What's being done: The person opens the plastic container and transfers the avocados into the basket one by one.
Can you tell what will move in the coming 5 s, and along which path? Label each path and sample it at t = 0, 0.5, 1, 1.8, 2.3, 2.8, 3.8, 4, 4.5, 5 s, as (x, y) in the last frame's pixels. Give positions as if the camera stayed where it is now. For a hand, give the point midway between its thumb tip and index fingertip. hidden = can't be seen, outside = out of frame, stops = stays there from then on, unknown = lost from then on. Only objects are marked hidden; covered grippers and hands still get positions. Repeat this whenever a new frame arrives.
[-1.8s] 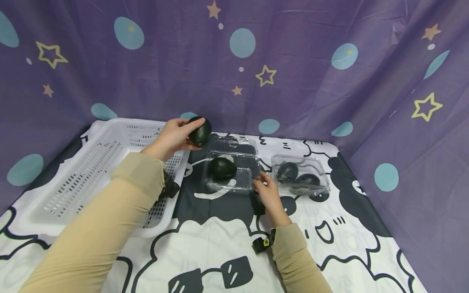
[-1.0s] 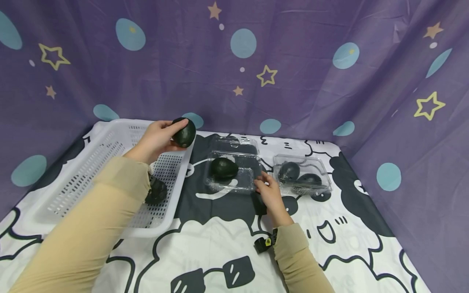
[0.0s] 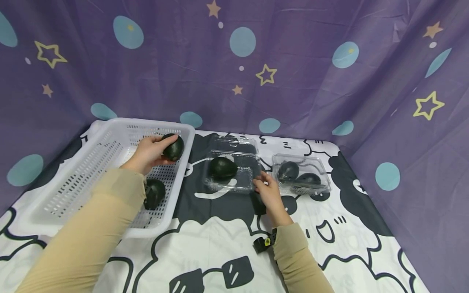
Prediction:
dark green avocado: (172, 147) (172, 153) (170, 159) (169, 163) stops
left hand: (166, 137) (167, 143) (164, 148) (163, 154) (163, 156) (163, 157) (163, 155) (161, 152) (162, 141) (170, 132)

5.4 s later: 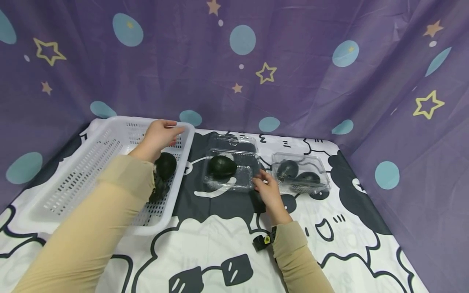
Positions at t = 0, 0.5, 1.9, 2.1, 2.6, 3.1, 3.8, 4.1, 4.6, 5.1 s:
dark green avocado: (223, 167) (223, 167) (223, 167) (223, 167) (223, 167) (228, 168) (230, 167) (231, 167) (232, 166) (235, 164)
left hand: (176, 124) (189, 124) (217, 144) (218, 148) (223, 154) (226, 162) (228, 164) (229, 163) (230, 163) (235, 160)

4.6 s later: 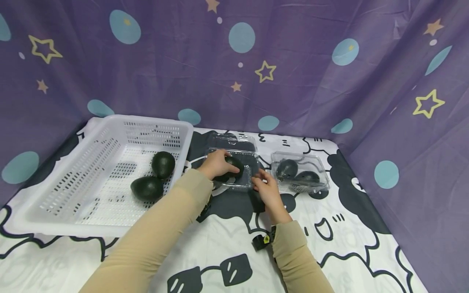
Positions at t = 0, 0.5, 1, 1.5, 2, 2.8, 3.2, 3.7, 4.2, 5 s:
dark green avocado: (231, 166) (234, 163) (235, 156) (229, 147) (211, 135) (187, 128) (175, 130) (164, 134) (154, 138) (142, 151)
left hand: (229, 163) (234, 159) (235, 152) (228, 143) (209, 130) (184, 121) (172, 123) (160, 126) (148, 130) (135, 143)

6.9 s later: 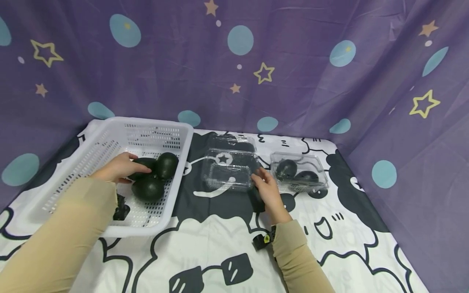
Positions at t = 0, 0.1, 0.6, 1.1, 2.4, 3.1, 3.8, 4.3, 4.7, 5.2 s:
left hand: (136, 164) (136, 164) (138, 162) (144, 157) (176, 129) (205, 128) (240, 143) (260, 157) (272, 164) (277, 165)
right hand: (251, 171) (252, 170) (254, 168) (255, 167) (280, 160) (307, 161) (327, 167) (325, 172) (319, 173) (315, 176)

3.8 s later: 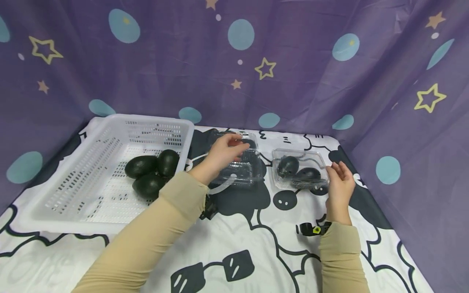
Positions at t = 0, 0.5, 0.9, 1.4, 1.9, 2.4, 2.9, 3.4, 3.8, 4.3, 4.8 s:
left hand: (241, 140) (261, 154) (273, 161) (278, 162) (288, 169) (289, 173) (289, 175) (287, 174) (285, 177) (288, 177) (282, 168)
right hand: (329, 164) (327, 169) (322, 170) (317, 173) stops

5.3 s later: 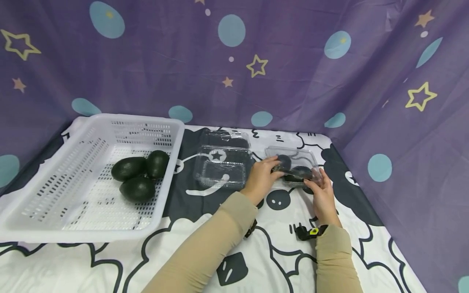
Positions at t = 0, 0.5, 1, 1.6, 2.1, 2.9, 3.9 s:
left hand: (277, 167) (278, 167) (276, 162) (275, 149) (270, 138) (264, 136) (278, 154)

